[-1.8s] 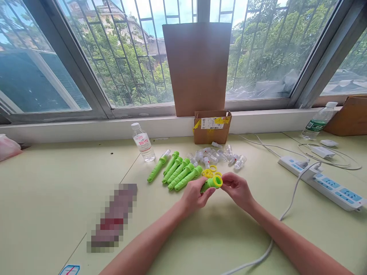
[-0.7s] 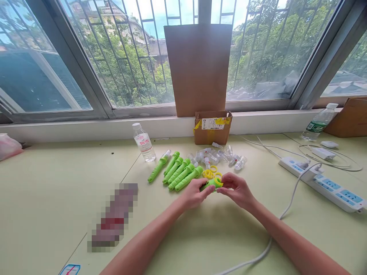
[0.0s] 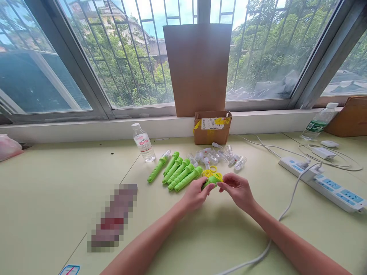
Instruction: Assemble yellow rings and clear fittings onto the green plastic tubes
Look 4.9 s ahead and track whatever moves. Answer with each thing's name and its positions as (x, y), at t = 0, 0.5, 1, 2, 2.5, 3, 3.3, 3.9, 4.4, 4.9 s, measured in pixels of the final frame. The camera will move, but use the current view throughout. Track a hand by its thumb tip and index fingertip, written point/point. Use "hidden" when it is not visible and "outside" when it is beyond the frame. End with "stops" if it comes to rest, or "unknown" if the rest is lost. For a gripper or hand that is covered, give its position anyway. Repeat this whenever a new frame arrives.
green plastic tube: (210, 182) (210, 183) (210, 183) (212, 185) (214, 186) (214, 188) (211, 185) (210, 183) stops
yellow plastic ring: (218, 178) (218, 177) (218, 178) (220, 183) (221, 184) (222, 185) (220, 181) (218, 177) stops
left hand: (214, 184)/(211, 193) (213, 186)/(211, 187) (212, 187)/(210, 185) (214, 190)/(214, 186) (214, 193)/(219, 178) (216, 195)/(220, 181) (218, 193)/(219, 177) (216, 187)/(215, 174) (216, 188)/(215, 174) (211, 187)/(211, 171)
right hand: (219, 186)/(222, 184) (220, 183)/(222, 184) (218, 186)/(219, 184) (217, 189)/(218, 180) (216, 190)/(219, 181) (216, 193)/(223, 183) (219, 189)/(223, 180) (219, 182)/(223, 181) (218, 183)/(222, 185) (216, 185)/(218, 181)

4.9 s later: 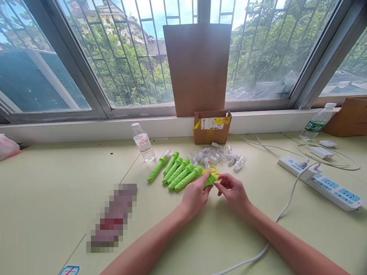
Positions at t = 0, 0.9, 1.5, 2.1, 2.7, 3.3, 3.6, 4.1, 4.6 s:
green plastic tube: (209, 182) (206, 181) (204, 187) (204, 190) (205, 192) (210, 181) stops
left hand: (211, 186)/(211, 171) (211, 185)/(211, 171) (215, 185)/(209, 179) (215, 183)/(213, 190) (212, 180)/(215, 190) (214, 185)/(209, 184) (213, 182)/(210, 185) (216, 189)/(211, 184) (216, 186)/(212, 189)
right hand: (215, 184)/(218, 181) (213, 186)/(215, 180) (214, 186)/(218, 181) (215, 184)/(220, 182) (215, 185)/(219, 181) (220, 179)/(224, 177) stops

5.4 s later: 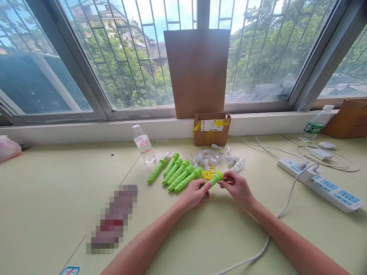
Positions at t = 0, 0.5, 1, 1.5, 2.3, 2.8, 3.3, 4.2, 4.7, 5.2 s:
left hand: (213, 183)/(211, 193) (210, 181)/(209, 182) (210, 184)/(210, 180) (210, 182)/(209, 185) (210, 185)/(208, 180) (210, 183)/(210, 184) (209, 181)/(208, 186) (210, 183)/(208, 183) (208, 179)/(206, 183) (209, 184)/(207, 177)

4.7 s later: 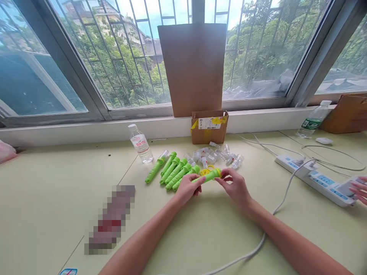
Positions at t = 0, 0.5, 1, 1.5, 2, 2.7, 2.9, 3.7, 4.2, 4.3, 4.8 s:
left hand: (207, 177)/(205, 182) (208, 183)/(205, 176) (207, 179)/(205, 183) (207, 181)/(203, 178) (208, 182)/(204, 183) (207, 179)/(203, 183) (207, 182)/(203, 174) (207, 184)/(202, 179) (207, 181)/(200, 186) (207, 181)/(201, 184) (206, 181)/(201, 178)

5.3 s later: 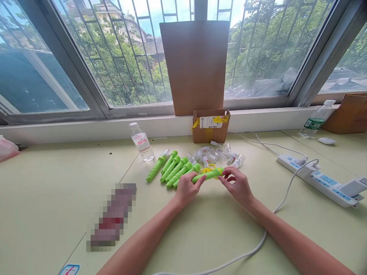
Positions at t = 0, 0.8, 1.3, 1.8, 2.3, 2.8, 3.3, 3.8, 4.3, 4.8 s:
left hand: (205, 177)/(199, 184) (201, 180)/(203, 175) (206, 182)/(202, 179) (206, 180)/(197, 184) (206, 180)/(197, 186) (209, 182)/(201, 183) (210, 183)/(201, 183) (208, 181)/(202, 184) (206, 174)/(203, 186) (202, 172)/(201, 188)

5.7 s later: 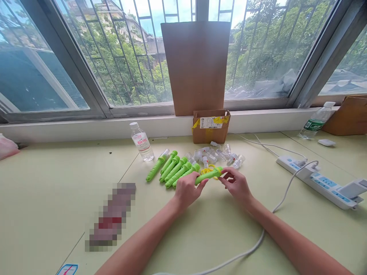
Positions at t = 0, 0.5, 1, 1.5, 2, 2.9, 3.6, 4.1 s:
clear plastic fitting: (239, 161) (239, 161) (239, 161) (239, 161) (239, 161) (236, 167) (230, 169) (225, 176)
left hand: (206, 181)/(200, 179) (206, 175)/(200, 183) (203, 172)/(201, 185) (202, 172)/(201, 188) (214, 185)/(208, 190) (211, 184)/(205, 184) stops
right hand: (219, 178)/(222, 174) (219, 179)/(221, 175) (220, 177)/(221, 178) (222, 179)/(221, 178) (223, 178)/(222, 179) (228, 169)/(227, 162) (228, 169)/(225, 164) (223, 175)/(220, 171)

